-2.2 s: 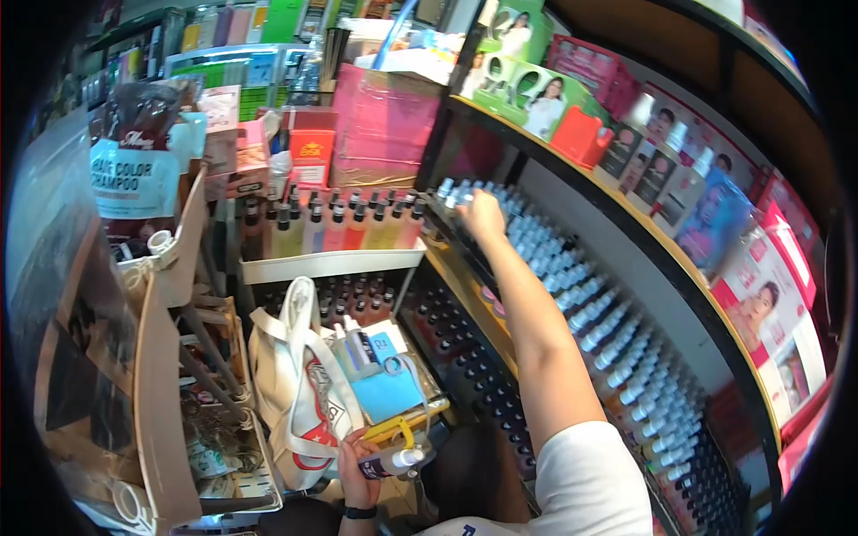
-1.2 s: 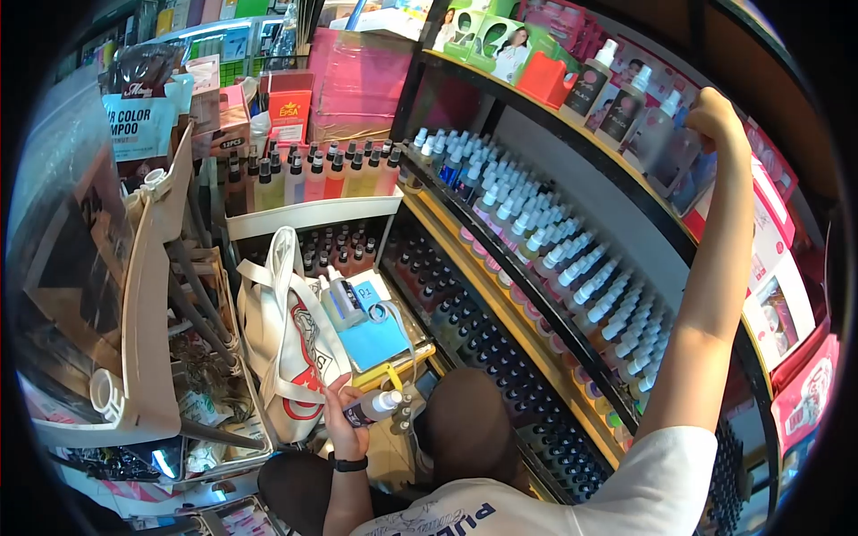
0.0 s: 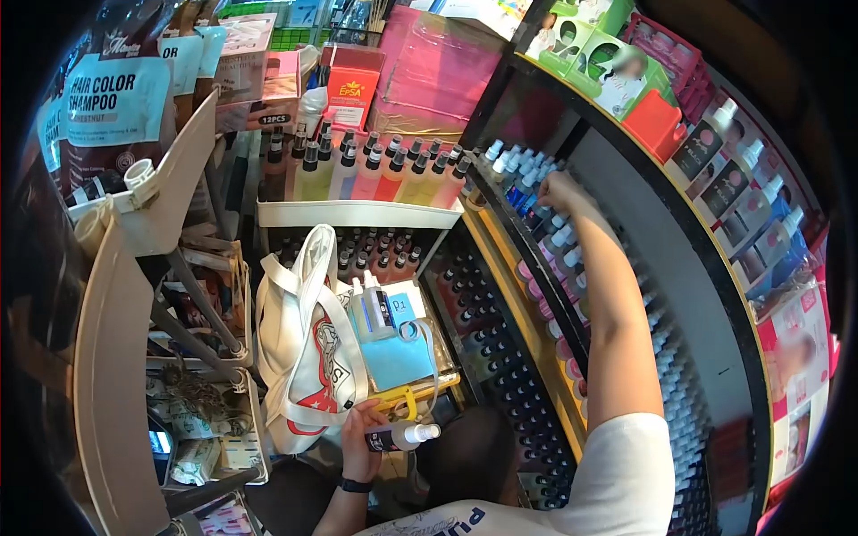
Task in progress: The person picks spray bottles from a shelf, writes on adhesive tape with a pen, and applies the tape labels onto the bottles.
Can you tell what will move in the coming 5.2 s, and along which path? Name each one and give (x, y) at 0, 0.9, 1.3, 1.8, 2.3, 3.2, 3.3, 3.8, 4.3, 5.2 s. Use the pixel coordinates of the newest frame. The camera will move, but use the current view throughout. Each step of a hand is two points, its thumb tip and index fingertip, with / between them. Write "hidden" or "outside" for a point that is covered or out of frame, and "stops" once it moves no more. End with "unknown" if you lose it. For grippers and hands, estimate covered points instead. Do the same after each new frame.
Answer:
black-label spray bottle: (397, 437) (400, 445) (536, 185) (531, 208) (530, 212) hidden hidden hidden hidden hidden
left hand: (349, 408)/(375, 401) (348, 420)/(385, 403) (355, 413)/(385, 396) (363, 406)/(392, 400) (364, 407)/(394, 403) (348, 429)/(358, 416) (346, 429)/(357, 416) (349, 440)/(358, 427) (350, 448)/(358, 435) (353, 457)/(361, 445)
right hand: (541, 206)/(541, 197) (433, 449)/(420, 431) (579, 177)/(577, 177) (532, 197)/(536, 191) (530, 202)/(535, 196) (384, 511)/(382, 507) (385, 513)/(382, 510) (410, 433)/(422, 431) (414, 410)/(422, 410) (415, 404)/(417, 408)

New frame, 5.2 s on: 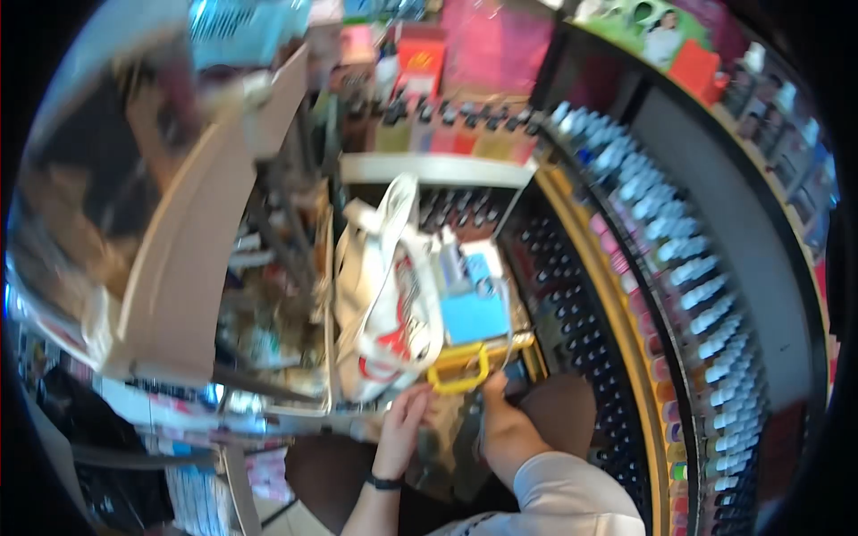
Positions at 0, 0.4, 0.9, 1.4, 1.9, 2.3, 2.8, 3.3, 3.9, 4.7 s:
blue-label spray bottle: (586, 155) (586, 155) (586, 155) (586, 155) (586, 155) (586, 155) (586, 155) (613, 110) (465, 267) (437, 286)
black-label purple spray bottle: (453, 265) (453, 265) (453, 265) (453, 265) (453, 265) (453, 265) (453, 265) (453, 265) (456, 254) (460, 235)
left hand: (421, 397)/(431, 386) (446, 389)/(455, 380) (464, 367)/(472, 360) (478, 381)/(475, 376) (485, 387)/(481, 374) (483, 384)/(478, 373) (479, 389)/(472, 381) (490, 387)/(484, 381) (475, 282)/(473, 265) (451, 292)/(431, 286)
right hand: (485, 368)/(487, 374) (467, 376)/(482, 367) (475, 418)/(472, 410) (641, 162)/(639, 157) (638, 132)/(638, 128) (607, 128)/(608, 127) (597, 143)/(594, 135) (629, 93)/(629, 87) (455, 219)/(443, 212) (451, 207)/(460, 202)

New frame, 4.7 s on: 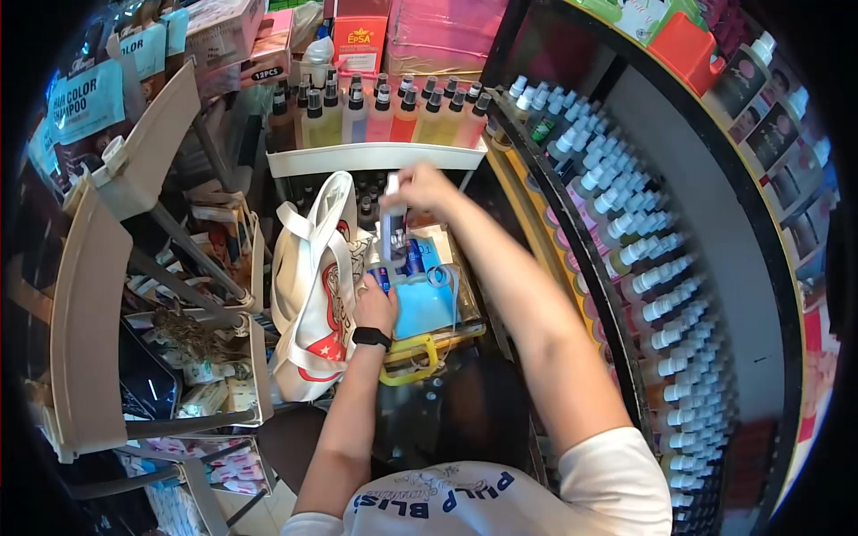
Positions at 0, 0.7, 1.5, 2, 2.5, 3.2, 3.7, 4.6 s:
black-label purple spray bottle: (394, 230) (572, 137) (467, 322) (459, 322) (460, 321) (451, 312) (457, 304) (666, 151)
dark-label spray bottle: hidden hidden hidden hidden (640, 139) (572, 163) stops
left hand: (393, 287)/(371, 282) (417, 296)/(395, 271) (446, 338)/(457, 316) (443, 335)/(451, 314) (438, 338)/(449, 314) (431, 332)/(440, 309) (438, 325)/(446, 299) (451, 356)/(453, 328)
right hand: (384, 201)/(395, 193) (594, 94)/(599, 112) (676, 153)/(679, 157) (662, 149)/(668, 153) (686, 134)/(683, 132) (580, 151)/(587, 144) (572, 150)/(578, 136) (683, 138)/(690, 131)

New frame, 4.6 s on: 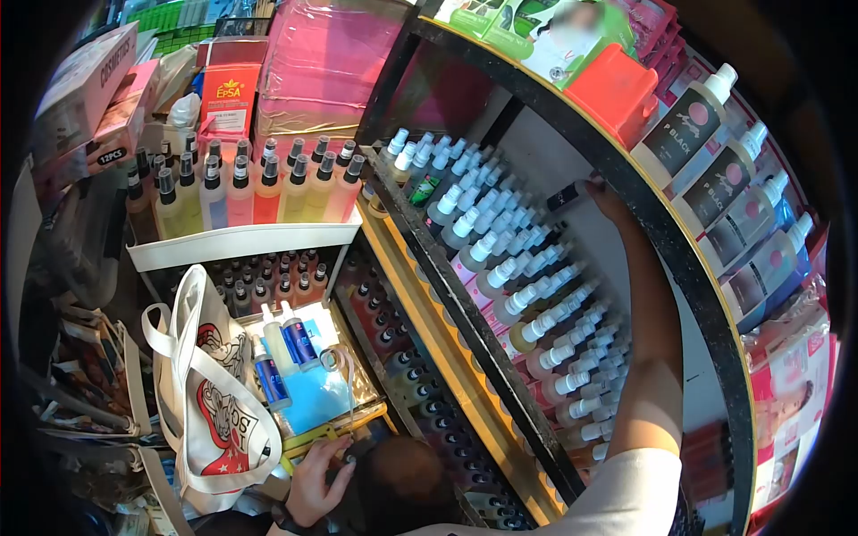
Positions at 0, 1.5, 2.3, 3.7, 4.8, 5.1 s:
green-label spray bottle: hidden hidden (541, 147) (284, 457) (261, 376) (260, 379)
left hand: (350, 467)/(345, 439) (339, 464)/(340, 453) (344, 476)/(345, 466) (287, 473)/(297, 468) (285, 389)/(261, 402) (370, 368)/(358, 362)
right hand: (589, 181)/(597, 172) (513, 168)/(516, 162) (586, 137)/(585, 133) (351, 372)/(347, 370) (365, 402)/(363, 394) (376, 412)/(375, 408)

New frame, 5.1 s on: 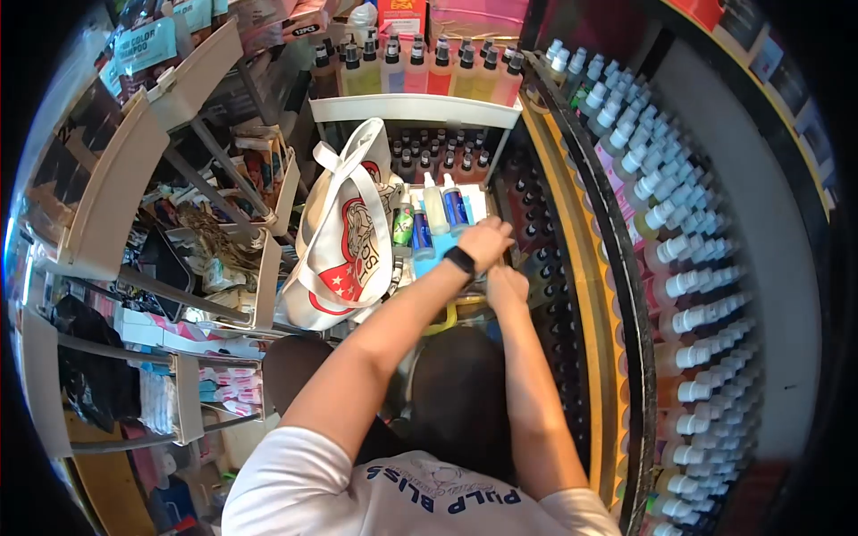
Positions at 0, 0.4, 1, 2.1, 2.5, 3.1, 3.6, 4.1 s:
roll of white tape: (484, 230) (486, 228) (478, 245) (423, 221) (439, 226) (457, 240) (438, 236) (435, 237)
dark pen: hidden hidden hidden hidden (490, 277) (499, 254) (489, 261) (484, 251)
left hand: (505, 238)/(496, 231) (490, 240)/(492, 233) (477, 256)/(476, 247) (417, 252)/(416, 241) (442, 241)/(444, 230) (459, 272)/(458, 254) (456, 270)/(444, 249) (457, 270)/(440, 247)
right hand: (498, 285)/(498, 281) (509, 331)/(512, 313) (488, 256)/(497, 237) (471, 240)/(466, 235) (473, 273)/(482, 267) (494, 244)/(491, 242) (474, 245)/(477, 240) (462, 243)/(470, 251)

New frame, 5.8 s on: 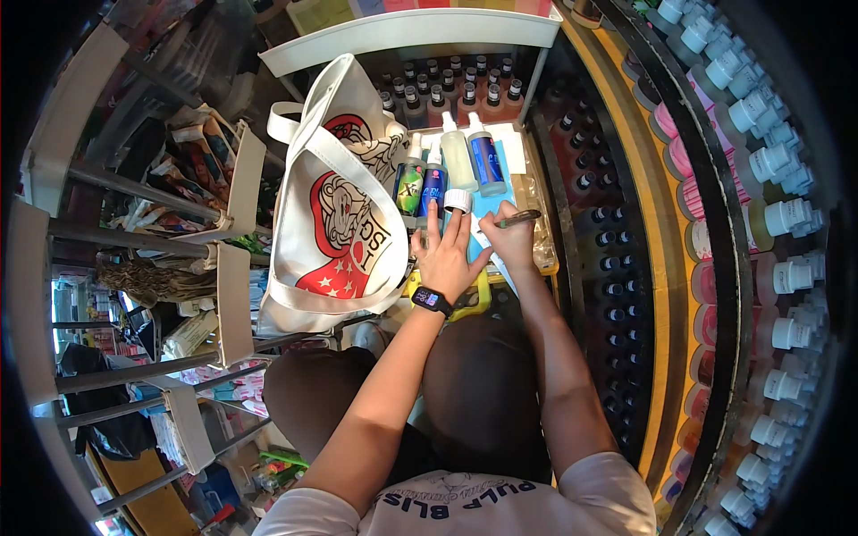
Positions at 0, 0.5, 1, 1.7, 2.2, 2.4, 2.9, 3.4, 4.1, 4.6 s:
roll of white tape: hidden (458, 201) (458, 200) (458, 201) (458, 201) (457, 202) (458, 201) (460, 203) (392, 238) (414, 249)
dark pen: (515, 218) (517, 218) (516, 217) (518, 216) (521, 215) (520, 216) (523, 216) (545, 218) (454, 239) hidden
right hand: (486, 216)/(498, 222) (487, 214)/(500, 221) (488, 214)/(500, 221) (491, 212)/(502, 221) (492, 212)/(502, 221) (492, 212)/(503, 221) (494, 211)/(505, 220) (519, 194)/(522, 188) (447, 231)/(463, 227) (437, 283)/(436, 262)

